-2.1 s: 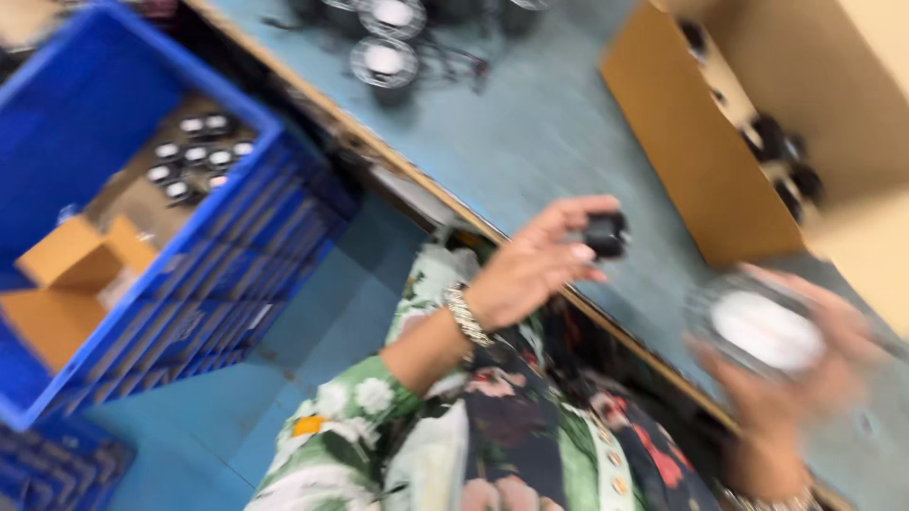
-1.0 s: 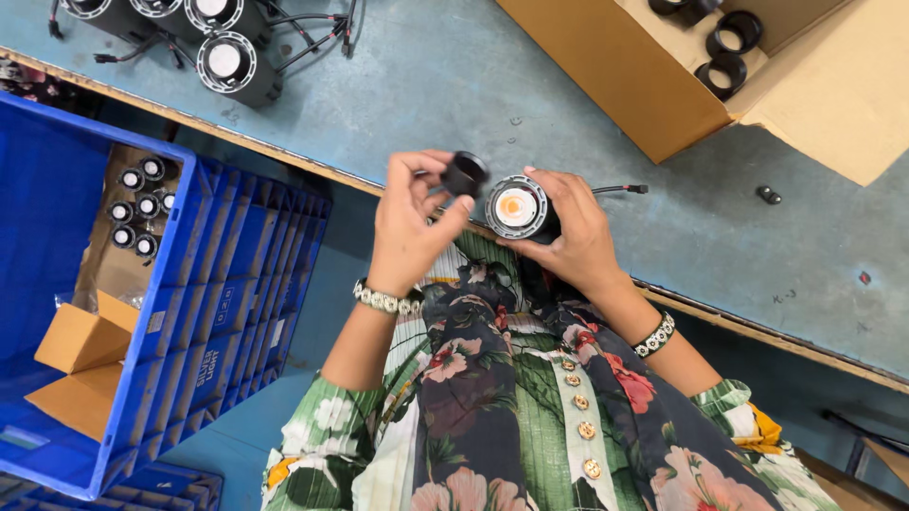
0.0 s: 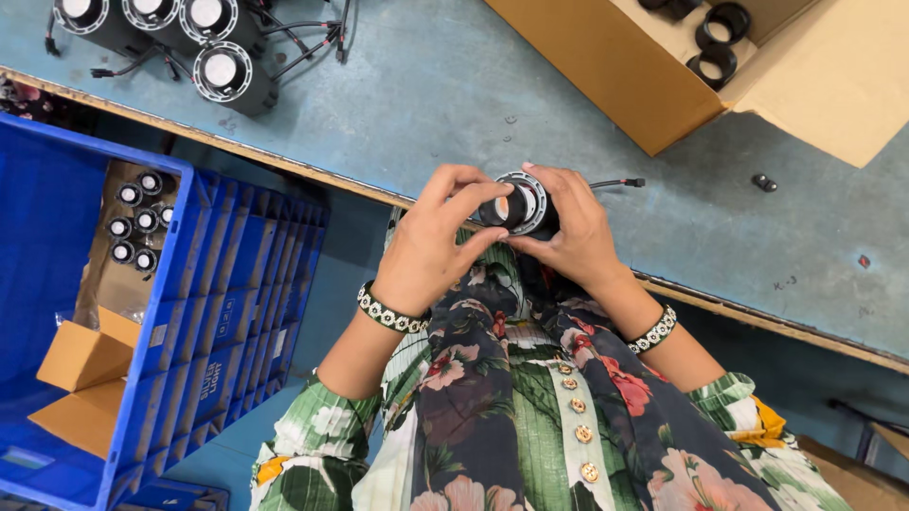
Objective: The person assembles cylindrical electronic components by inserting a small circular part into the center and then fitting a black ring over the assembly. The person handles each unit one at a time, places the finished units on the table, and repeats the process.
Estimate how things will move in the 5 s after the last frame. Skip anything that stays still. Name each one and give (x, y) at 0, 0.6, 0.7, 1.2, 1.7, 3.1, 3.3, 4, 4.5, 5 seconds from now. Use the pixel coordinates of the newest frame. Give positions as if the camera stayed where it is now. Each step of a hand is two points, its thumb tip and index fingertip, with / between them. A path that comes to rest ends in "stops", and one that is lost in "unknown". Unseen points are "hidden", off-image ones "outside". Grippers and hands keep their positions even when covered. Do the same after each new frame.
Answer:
black plastic ring: (501, 207) (511, 207) (509, 206) (507, 208) (511, 210) stops
left hand: (500, 235)/(502, 188) (504, 235)/(517, 183) (502, 234)/(513, 180) (503, 233)/(512, 186) (501, 239)/(524, 187) (495, 228)/(529, 206) (501, 243)/(537, 192) (508, 233)/(531, 201) (509, 238)/(526, 198) (510, 236)/(519, 195)
right hand: (503, 237)/(527, 168) (502, 239)/(525, 170) (501, 239)/(525, 170) (502, 239)/(524, 170) (514, 245)/(522, 171) stops

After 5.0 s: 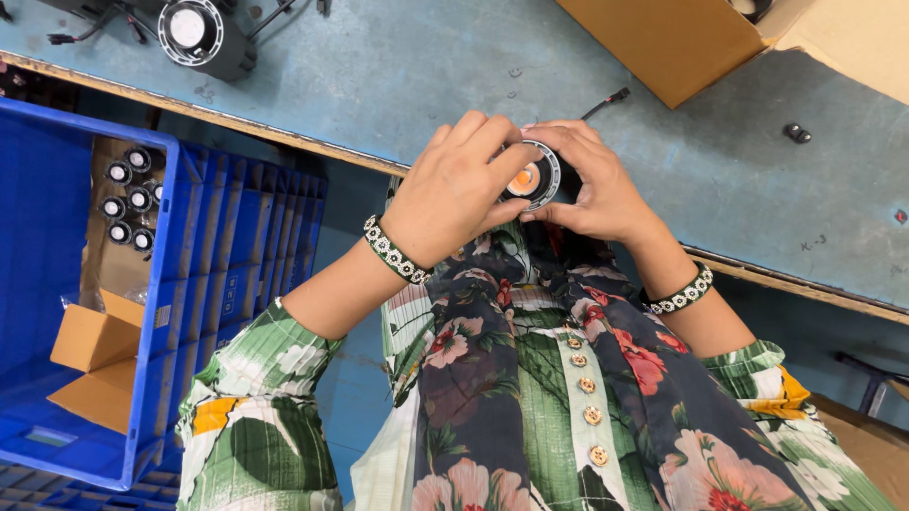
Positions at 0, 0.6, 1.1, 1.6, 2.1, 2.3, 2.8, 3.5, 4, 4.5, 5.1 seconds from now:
left hand: (517, 206)/(527, 160) (515, 208)/(524, 162) (510, 203)/(542, 162) (513, 198)/(538, 162) (515, 195)/(541, 158) (512, 206)/(552, 173) (514, 197)/(548, 178) (517, 199)/(538, 145) (522, 198)/(540, 138) (520, 190)/(538, 159) (512, 192)/(543, 158)

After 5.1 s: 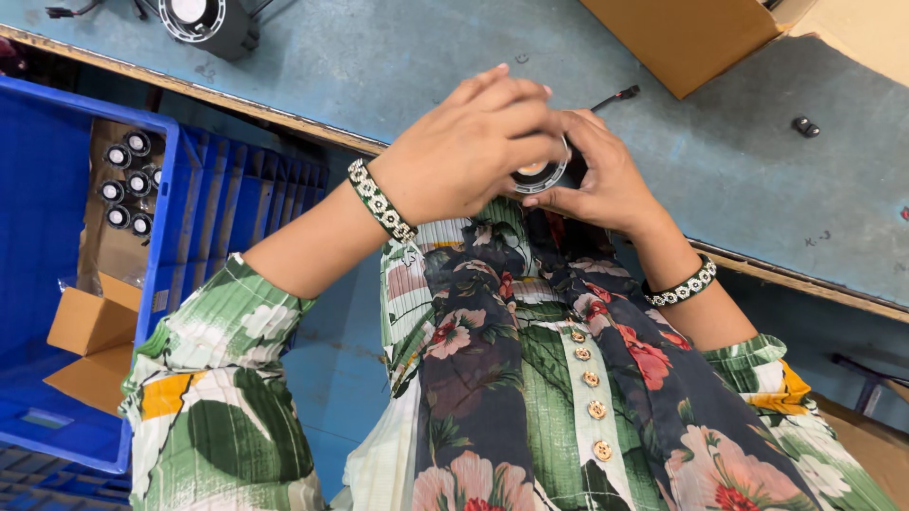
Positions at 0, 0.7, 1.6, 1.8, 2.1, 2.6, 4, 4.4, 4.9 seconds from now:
grey cylindrical LED housing with wire: (548, 162) (544, 156) (546, 161) (545, 162) (524, 198) (519, 207) (540, 222) (531, 210) (539, 216)
black plastic ring: (534, 165) (531, 156) (534, 162) (534, 165) (541, 196) (545, 207) (581, 224) (562, 213) (564, 215)
left hand: (516, 182)/(549, 146) (518, 183)/(539, 133) (515, 173)/(555, 153) (511, 178)/(558, 141) (462, 176)/(501, 161) (488, 185)/(527, 194) (535, 216)/(534, 187) (515, 190)/(524, 179) (515, 189)/(542, 204)
right hand: (529, 201)/(539, 123) (528, 200)/(538, 111) (527, 202)/(537, 122) (529, 202)/(536, 127) (518, 250)/(518, 146) (539, 246)/(568, 183) (564, 237)/(590, 205) (548, 241)/(581, 198) (543, 224)/(577, 194)

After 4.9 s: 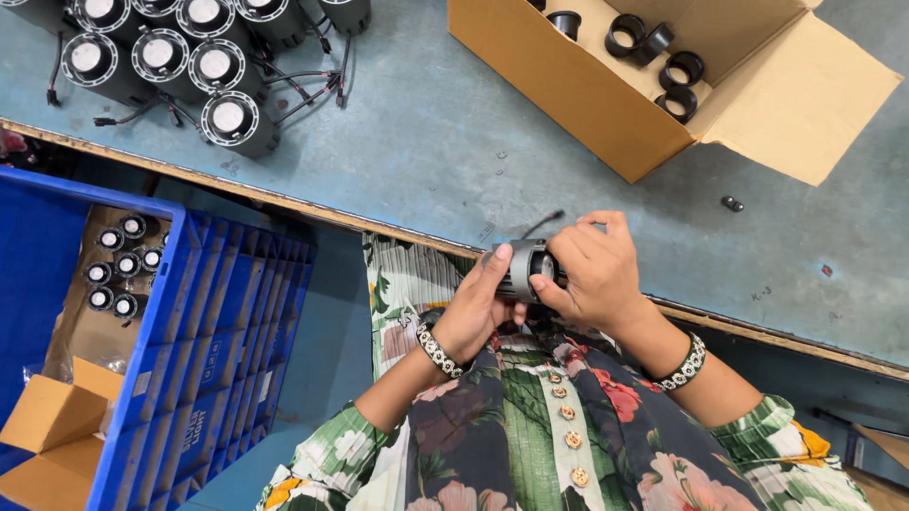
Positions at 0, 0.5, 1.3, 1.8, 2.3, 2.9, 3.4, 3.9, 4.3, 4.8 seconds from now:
grey cylindrical LED housing with wire: (523, 270) (528, 267) (528, 261) (525, 246) (518, 253) (516, 252) (513, 251) (521, 254) (513, 239) (523, 249)
black plastic ring: (544, 268) (564, 266) (560, 260) (557, 249) (558, 251) (542, 251) (543, 252) (561, 254) (548, 239) (554, 246)
left hand: (501, 247)/(525, 260) (536, 288)/(504, 234) (519, 251)/(522, 242) (519, 245)/(515, 224) (516, 262)/(500, 225) (500, 239)/(506, 236) (500, 239)/(507, 233) (518, 254)/(508, 220) (509, 237)/(501, 209) (507, 240)/(516, 229)
right hand: (527, 276)/(554, 251) (558, 273)/(561, 249) (551, 270)/(566, 245) (547, 271)/(567, 229) (548, 263)/(556, 239) (528, 269)/(552, 231) (535, 279)/(556, 228) (549, 267)/(561, 236) (538, 265)/(555, 224) (543, 268)/(562, 234)

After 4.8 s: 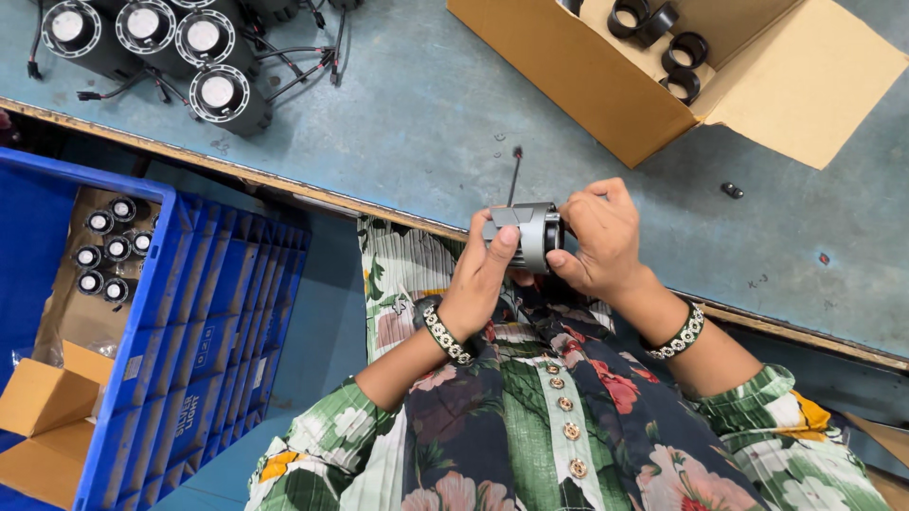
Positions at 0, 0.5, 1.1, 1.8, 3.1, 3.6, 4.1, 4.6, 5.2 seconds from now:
grey cylindrical LED housing with wire: (523, 237) (521, 237) (517, 241) (513, 237) (507, 243) (523, 232) (660, 276) outside outside
black plastic ring: (554, 234) (561, 234) (538, 238) (551, 233) (532, 239) (563, 228) (690, 284) outside outside
left hand: (507, 227)/(516, 217) (513, 247)/(499, 204) (503, 208)/(526, 227) (509, 222)/(506, 211) (476, 219)/(508, 217) (498, 233)/(506, 191) (591, 299)/(573, 208) (573, 282)/(576, 253) (565, 281)/(567, 259)
right hand: (543, 256)/(562, 222) (553, 250)/(559, 224) (521, 251)/(557, 220) (551, 238)/(556, 219) (528, 254)/(544, 230) (549, 261)/(550, 200) (597, 321)/(645, 240) outside outside

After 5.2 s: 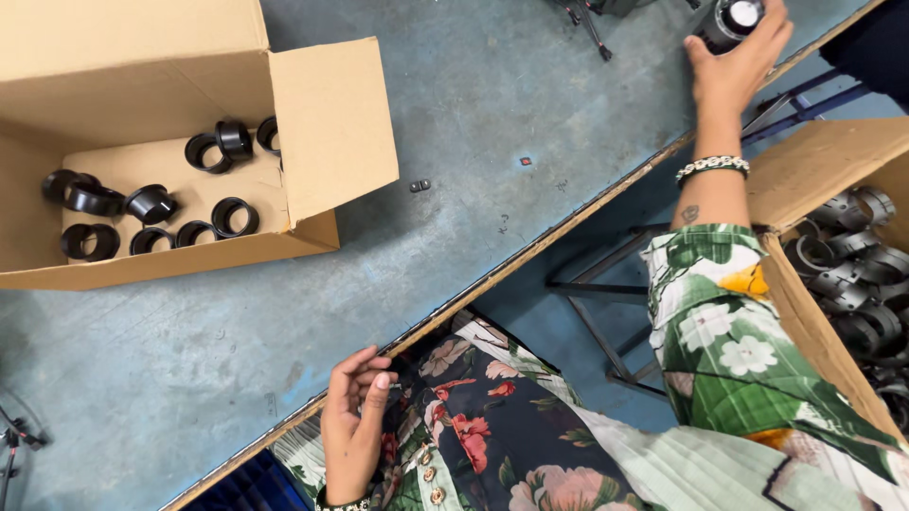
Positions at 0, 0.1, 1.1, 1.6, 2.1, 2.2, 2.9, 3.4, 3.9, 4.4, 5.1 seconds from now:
grey cylindrical LED housing with wire: (730, 23) (735, 19) outside outside hidden hidden hidden hidden hidden hidden hidden
black plastic ring: (740, 16) (747, 10) outside outside hidden hidden hidden hidden hidden hidden hidden
grey cylindrical LED housing with wire: hidden hidden outside (631, 6) (333, 391) (305, 408) (238, 375) (254, 372) (277, 364) (268, 365) (269, 365)
black plastic ring: (233, 138) (233, 138) (233, 138) (233, 138) (233, 138) (233, 138) (237, 151) (180, 106) (293, 325) (247, 372) (247, 385)
left hand: (383, 377)/(374, 351) (383, 376)/(373, 350) (372, 373)/(366, 350) (368, 379)/(367, 354) (313, 387)/(335, 343) (283, 397)/(313, 350) (201, 373)/(249, 349) (216, 372)/(265, 346) (235, 365)/(271, 334) stops
right hand: (688, 49)/outside (695, 49)/outside (608, 17)/outside (600, 32)/outside (362, 427)/(323, 360) (336, 440)/(287, 372) (256, 149)/(222, 138) (163, 142)/(179, 120) (309, 352)/(260, 310) (274, 385)/(211, 369) (274, 392)/(226, 375)

